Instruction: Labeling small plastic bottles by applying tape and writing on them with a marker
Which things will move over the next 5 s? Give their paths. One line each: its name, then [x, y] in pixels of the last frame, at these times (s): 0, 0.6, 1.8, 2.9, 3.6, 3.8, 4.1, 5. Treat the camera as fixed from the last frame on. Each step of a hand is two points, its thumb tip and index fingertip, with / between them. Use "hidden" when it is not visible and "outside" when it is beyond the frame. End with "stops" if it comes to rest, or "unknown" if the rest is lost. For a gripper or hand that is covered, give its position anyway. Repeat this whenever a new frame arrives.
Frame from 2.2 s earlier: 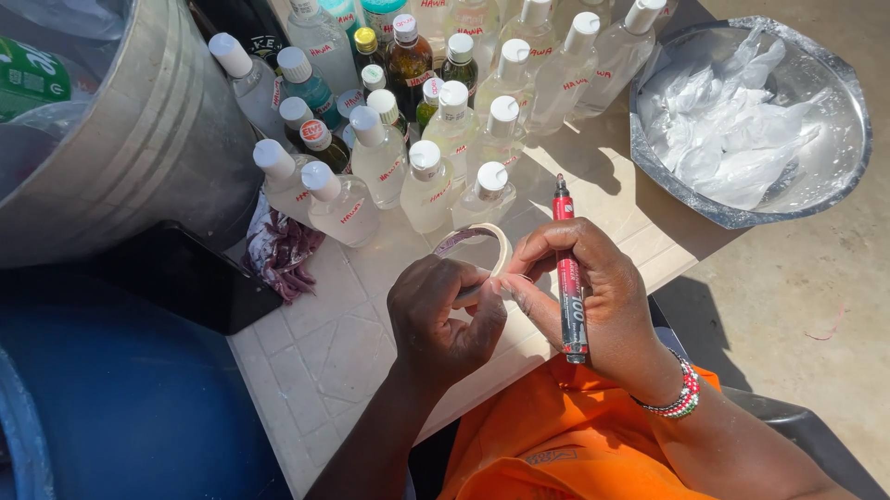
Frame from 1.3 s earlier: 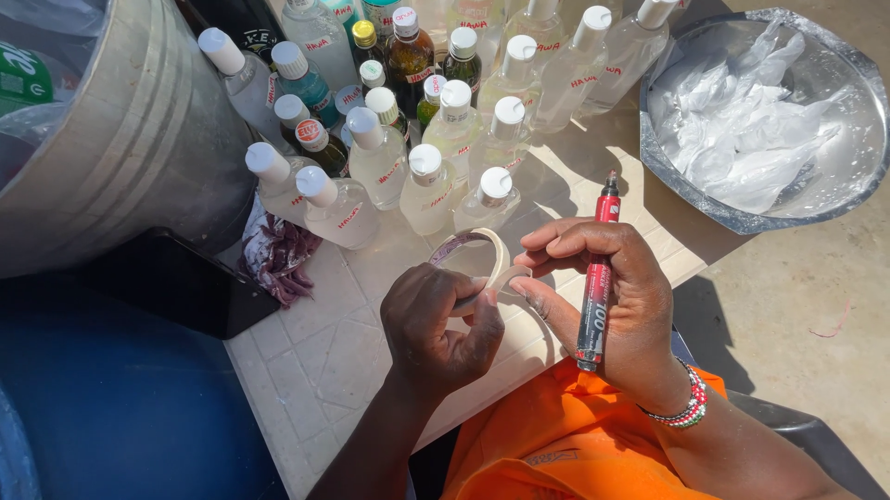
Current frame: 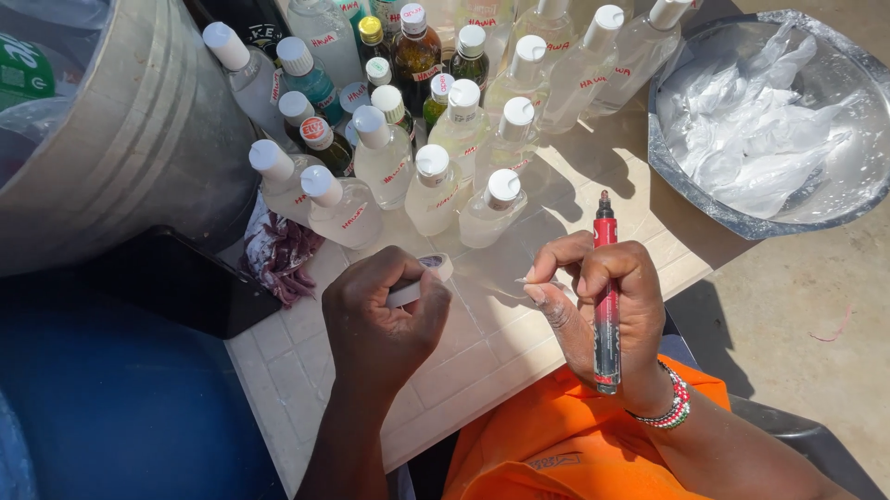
red marker pen: [605, 296] [577, 255] [564, 260] [555, 257] [560, 267] [568, 265] [585, 253] [606, 223]
roll of masking tape: [420, 279] hidden [394, 276] stops
clear bottle with white cap: [491, 212] [491, 212] [501, 211] [491, 205] [493, 204] [499, 206] [495, 211] [507, 222]
left hand: [426, 272]/[417, 293] [452, 251]/[437, 237] [492, 222]/[481, 184] [480, 231]/[465, 199] [489, 237]/[464, 204] [494, 238]/[468, 206] [490, 238]/[467, 207] [499, 245]/[483, 215]
right hand: [538, 288]/[587, 292] [517, 250]/[554, 241] [513, 240]/[547, 248] [501, 233]/[544, 240] [508, 238]/[548, 248] [511, 237]/[554, 245] [519, 228]/[572, 231] [546, 210]/[581, 206]

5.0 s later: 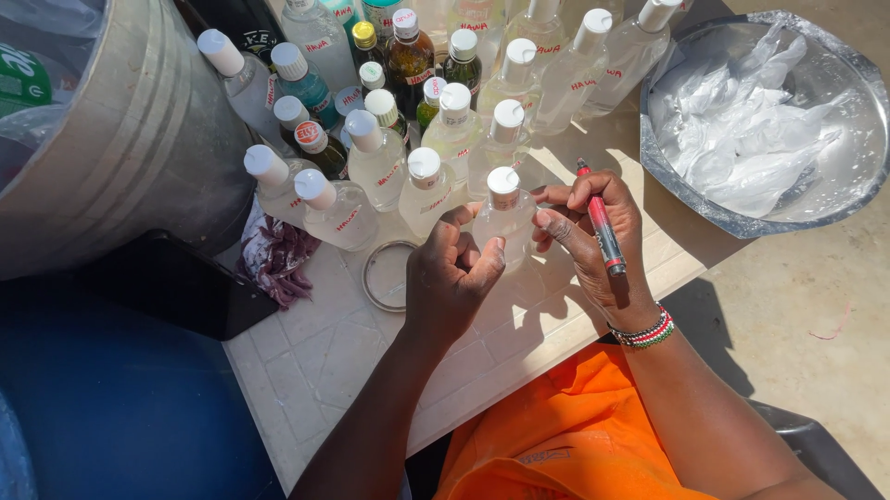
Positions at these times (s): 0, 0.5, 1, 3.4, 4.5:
red marker pen: [601, 222] [644, 216] [585, 265] hidden [589, 250]
clear bottle with white cap: [503, 222] [497, 231] [497, 226] [489, 237] [494, 226]
left hand: [496, 245]/[480, 216] [514, 267]/[485, 262] [519, 255]/[498, 271] [525, 259]/[501, 258] [516, 256]/[492, 238]
right hand: [542, 210]/[577, 206] [617, 199]/[603, 161] [538, 256]/[553, 237] [785, 197]/[784, 202] [547, 239]/[561, 229]

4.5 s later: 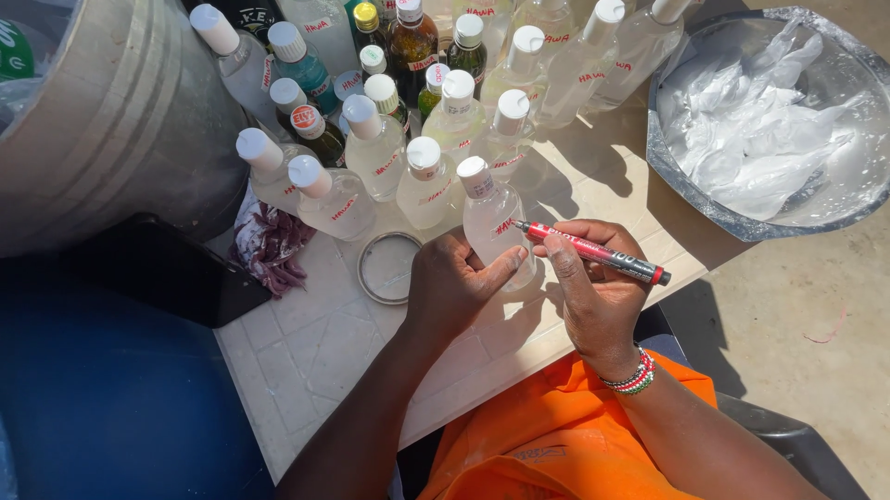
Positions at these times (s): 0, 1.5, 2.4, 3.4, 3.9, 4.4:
red marker pen: [591, 251] [611, 229] [637, 98] outside outside hidden
clear bottle with white cap: [495, 222] [524, 249] [565, 129] [577, 119] stops
left hand: [517, 255]/[493, 235] [537, 279]/[513, 253] [528, 268]/[514, 233] [529, 273]/[523, 238] [530, 277]/[530, 247] [530, 278]/[527, 248]
right hand: [549, 239]/[563, 229] [542, 245]/[575, 192] [577, 93]/[605, 66] outside outside outside

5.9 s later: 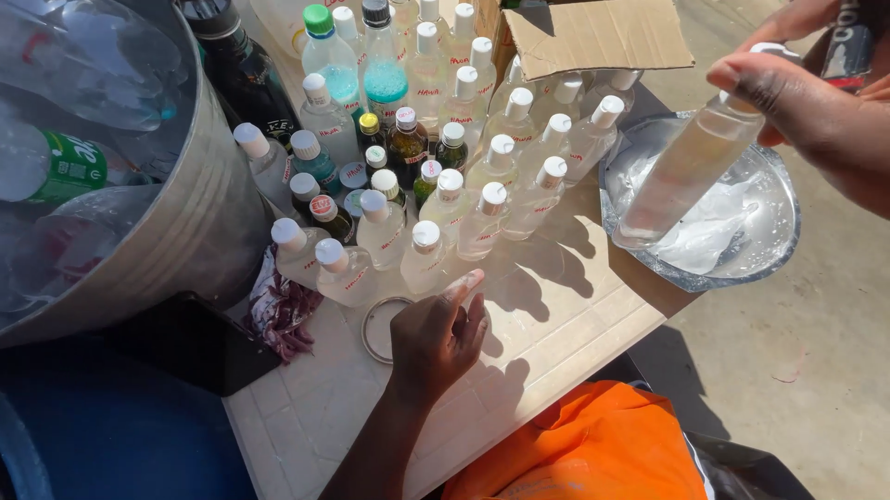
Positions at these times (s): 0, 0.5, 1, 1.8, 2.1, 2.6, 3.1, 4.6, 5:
red marker pen: [848, 49] [560, 174] [624, 189] [593, 308] [569, 305] [566, 301] [558, 312] [565, 324] [564, 330]
roll of masking tape: [389, 329] [389, 329] [389, 329] [500, 302] [488, 314] [503, 318] [491, 319] [491, 333] [490, 340]
clear bottle with white cap: [695, 156] [512, 249] stops
left hand: [481, 298]/[477, 279] [451, 292]/[461, 285] [430, 367]/[409, 340] [486, 328]/[487, 334] [469, 341]/[474, 351] [481, 347]/[500, 345] [459, 344]/[470, 350] [471, 321]/[475, 341] [471, 316]/[457, 345]
right hand: [711, 65]/[735, 68] [500, 235]/[528, 196] [527, 251]/[576, 198] [568, 309]/[558, 319] [533, 310]/[530, 301] [540, 304]/[522, 287] [517, 321]/[510, 310] [513, 343]/[515, 324] [515, 352]/[515, 325]

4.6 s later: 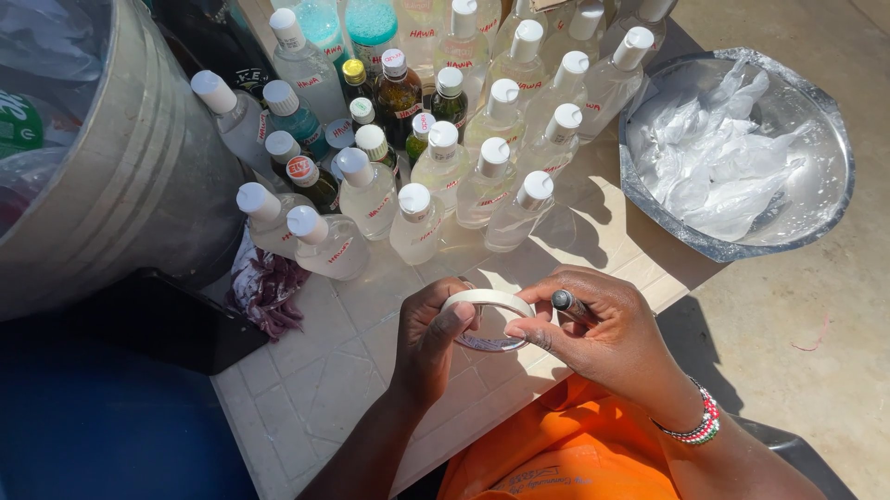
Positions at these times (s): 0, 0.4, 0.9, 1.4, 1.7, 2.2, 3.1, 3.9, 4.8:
red marker pen: [573, 308] [571, 315] [576, 301] [581, 290] [578, 287] [571, 284] [572, 301] [586, 279] [552, 305]
roll of masking tape: [488, 319] [487, 327] [490, 319] [495, 310] [494, 311] [493, 311] [496, 298] [491, 297] [479, 298]
left hand: [465, 306]/[471, 326] [465, 300]/[451, 330] [463, 305]/[465, 333] [511, 342]/[492, 349] [515, 347]/[494, 352] [514, 346]/[492, 354] [509, 331]/[503, 336] [508, 321]/[504, 321] [509, 318]/[503, 320]
right hand: [513, 330]/[515, 308] [515, 340]/[516, 309] [521, 328]/[530, 308] [527, 320]/[531, 305] [529, 321]/[530, 304] [526, 323]/[532, 313] [546, 315]/[530, 315] [539, 307]/[554, 284] [519, 315]/[511, 298]

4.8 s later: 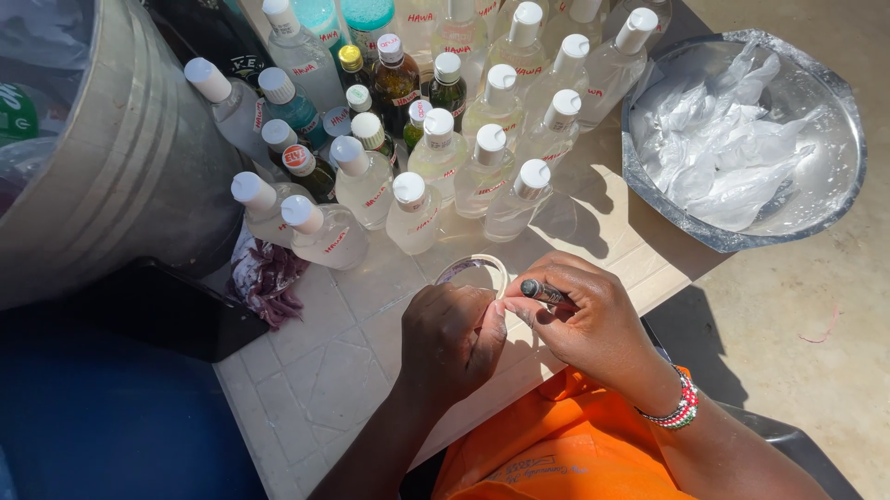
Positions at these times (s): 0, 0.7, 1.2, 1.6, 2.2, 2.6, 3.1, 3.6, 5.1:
red marker pen: [548, 294] [565, 332] [609, 256] [588, 263] [588, 223] [589, 214] [582, 201] [591, 201] [594, 289]
roll of masking tape: [474, 287] [433, 309] [343, 327] stops
clear bottle with white cap: [516, 203] [516, 203] [516, 203] [516, 203] [516, 203] [516, 203] [516, 196] [523, 214] [508, 237]
left hand: [504, 307]/[499, 310] [421, 321]/[416, 357] [393, 333]/[383, 326] [542, 278]/[538, 259] [515, 239]/[510, 232] [513, 233]/[507, 226] [498, 228]/[482, 210] [508, 241]/[494, 225] [529, 271]/[509, 258]
right hand: [514, 305]/[507, 288] [517, 323]/[518, 325] [558, 267]/[559, 259] [553, 283]/[547, 271] [535, 235]/[549, 223] [534, 219]/[555, 203] [538, 218]/[550, 186] [555, 217]/[554, 191] [548, 284]/[562, 256]

